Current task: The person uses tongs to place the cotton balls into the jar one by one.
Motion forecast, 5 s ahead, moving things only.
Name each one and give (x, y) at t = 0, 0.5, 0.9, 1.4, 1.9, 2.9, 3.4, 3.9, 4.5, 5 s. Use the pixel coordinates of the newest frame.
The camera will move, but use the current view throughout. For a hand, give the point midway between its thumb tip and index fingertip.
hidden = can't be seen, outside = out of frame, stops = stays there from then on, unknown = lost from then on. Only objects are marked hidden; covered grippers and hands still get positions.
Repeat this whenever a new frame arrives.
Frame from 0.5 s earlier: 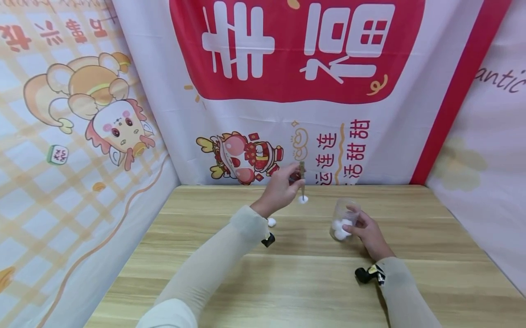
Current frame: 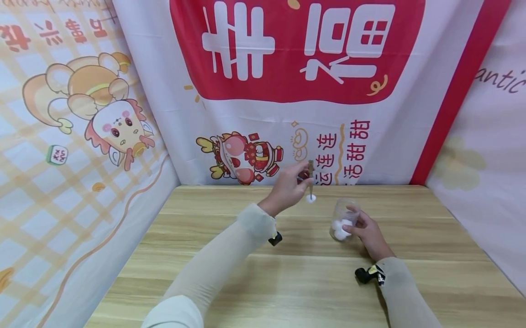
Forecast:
metal tweezers: (311, 179) (320, 178) (328, 178) (334, 180) (340, 182) (345, 186) (342, 189) (340, 190) (337, 188) (331, 186)
white cotton ball: (311, 198) (321, 197) (328, 197) (334, 200) (340, 202) (346, 205) (343, 209) hidden hidden hidden
left hand: (310, 176) (320, 174) (328, 174) (334, 176) (339, 179) (344, 181) (341, 185) (339, 185) (336, 184) (330, 181)

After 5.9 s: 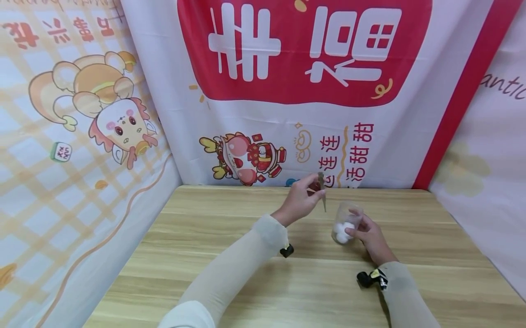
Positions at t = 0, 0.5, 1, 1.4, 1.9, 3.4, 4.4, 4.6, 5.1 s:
metal tweezers: (323, 192) (316, 194) (310, 195) (305, 196) (298, 199) (281, 205) (270, 211) (268, 212) (263, 215)
left hand: (322, 188) (314, 190) (309, 192) (304, 193) (297, 196) (279, 200) (269, 208) (267, 209) (262, 211)

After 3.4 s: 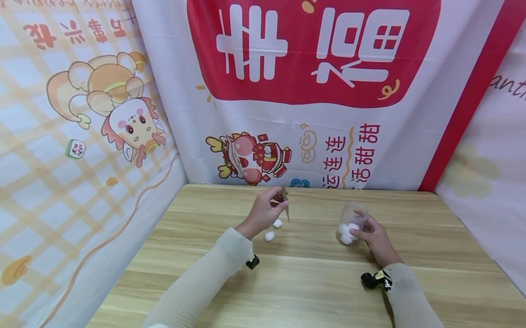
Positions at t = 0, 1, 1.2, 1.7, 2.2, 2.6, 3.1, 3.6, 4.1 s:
metal tweezers: (286, 204) (275, 210) (273, 211) (268, 214) (266, 218) stops
left hand: (284, 200) (274, 207) (272, 208) (267, 210) (265, 214) stops

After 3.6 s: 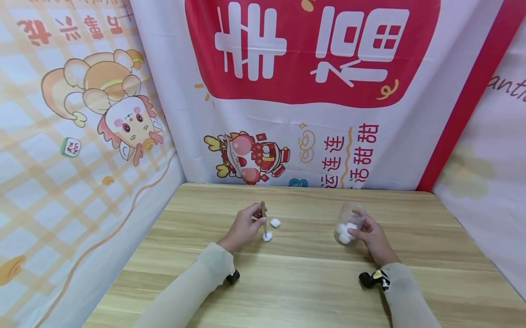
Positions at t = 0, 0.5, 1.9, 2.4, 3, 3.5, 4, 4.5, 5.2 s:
metal tweezers: (265, 219) (264, 218) (269, 202) (274, 195) (284, 189) (293, 187) (299, 185) (308, 187) (319, 189)
white cotton ball: (267, 236) (267, 235) (273, 219) (278, 213) (287, 207) (295, 204) (302, 203) (312, 204) (322, 206)
left hand: (262, 215) (262, 214) (269, 199) (273, 193) (284, 187) (292, 184) (299, 184) (307, 185) (319, 188)

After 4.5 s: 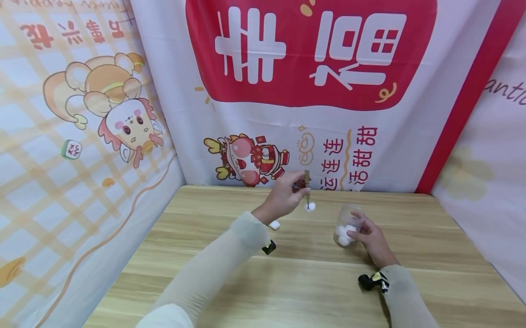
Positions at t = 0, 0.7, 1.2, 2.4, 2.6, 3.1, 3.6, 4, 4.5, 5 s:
metal tweezers: (307, 189) (318, 191) (326, 189) (345, 189) (348, 189) (352, 191) (349, 192) (347, 192) (344, 192) (342, 191)
white cotton ball: (311, 206) (321, 208) (328, 207) (347, 208) (350, 208) (354, 210) (351, 210) (349, 211) (348, 210) (346, 224)
left hand: (307, 187) (318, 190) (326, 187) (343, 187) (346, 188) (350, 188) (348, 190) (345, 190) (343, 189) (342, 187)

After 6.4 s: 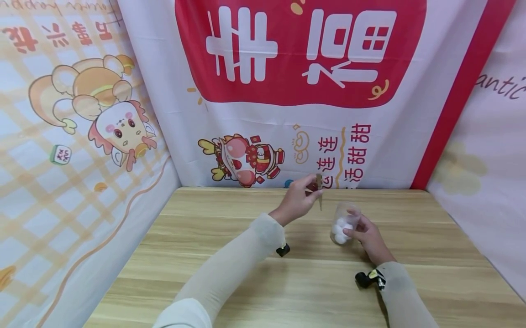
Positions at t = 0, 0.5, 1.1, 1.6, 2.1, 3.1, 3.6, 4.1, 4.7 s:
metal tweezers: (320, 191) (314, 193) (307, 194) (303, 195) (299, 197) (286, 202) (282, 205) (277, 206) (271, 208)
left hand: (319, 189) (313, 190) (306, 192) (302, 192) (298, 194) (286, 198) (281, 200) (276, 202) (270, 203)

